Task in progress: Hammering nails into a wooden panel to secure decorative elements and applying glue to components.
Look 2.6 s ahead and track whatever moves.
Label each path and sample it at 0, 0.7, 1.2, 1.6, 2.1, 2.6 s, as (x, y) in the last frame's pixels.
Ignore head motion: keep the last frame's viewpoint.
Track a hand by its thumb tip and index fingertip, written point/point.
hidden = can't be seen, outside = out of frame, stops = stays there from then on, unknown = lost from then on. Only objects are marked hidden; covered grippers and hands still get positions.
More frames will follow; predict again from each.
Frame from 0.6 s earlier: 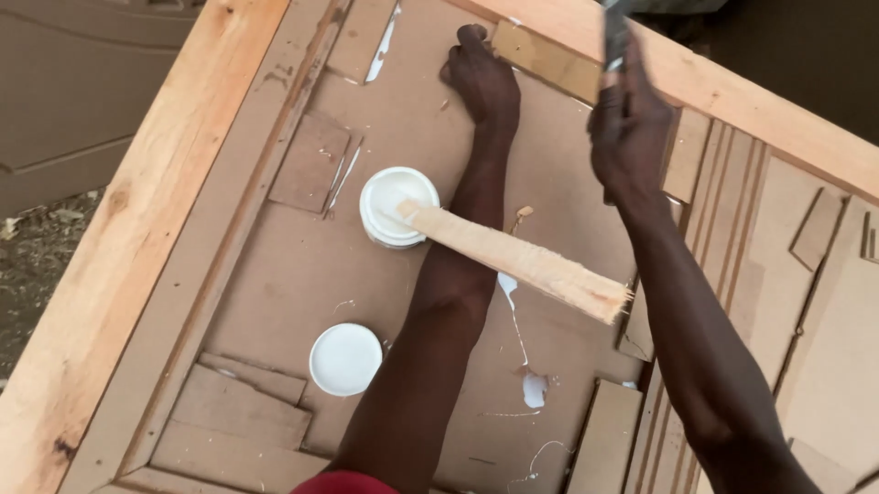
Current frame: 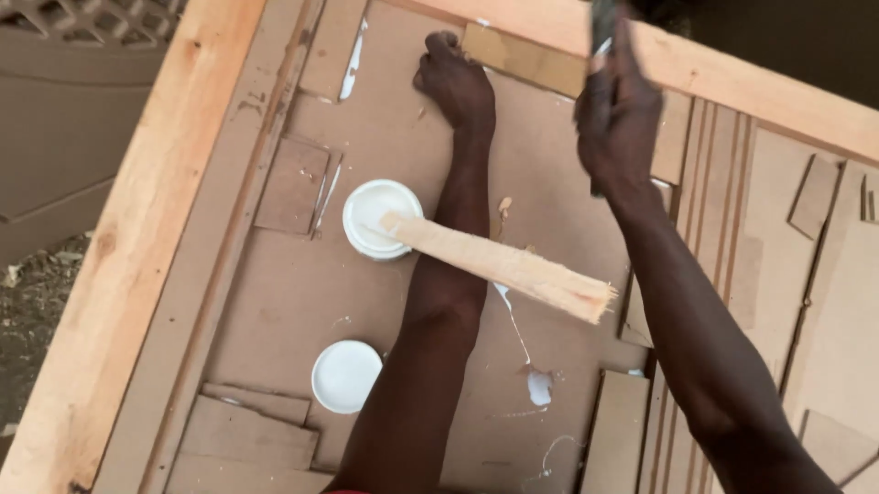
steel claw hammer: (602, 62) (720, 463) outside outside outside outside
white glue tub with wooden stick: (382, 220) (382, 220) (382, 220) (374, 223) (391, 265) (835, 383)
left hand: (460, 59)/(456, 40) (470, 55)/(446, 29) (524, 316)/(503, 302) (425, 259)/(302, 232) (451, 276)/(333, 263) (846, 441)/(821, 354)

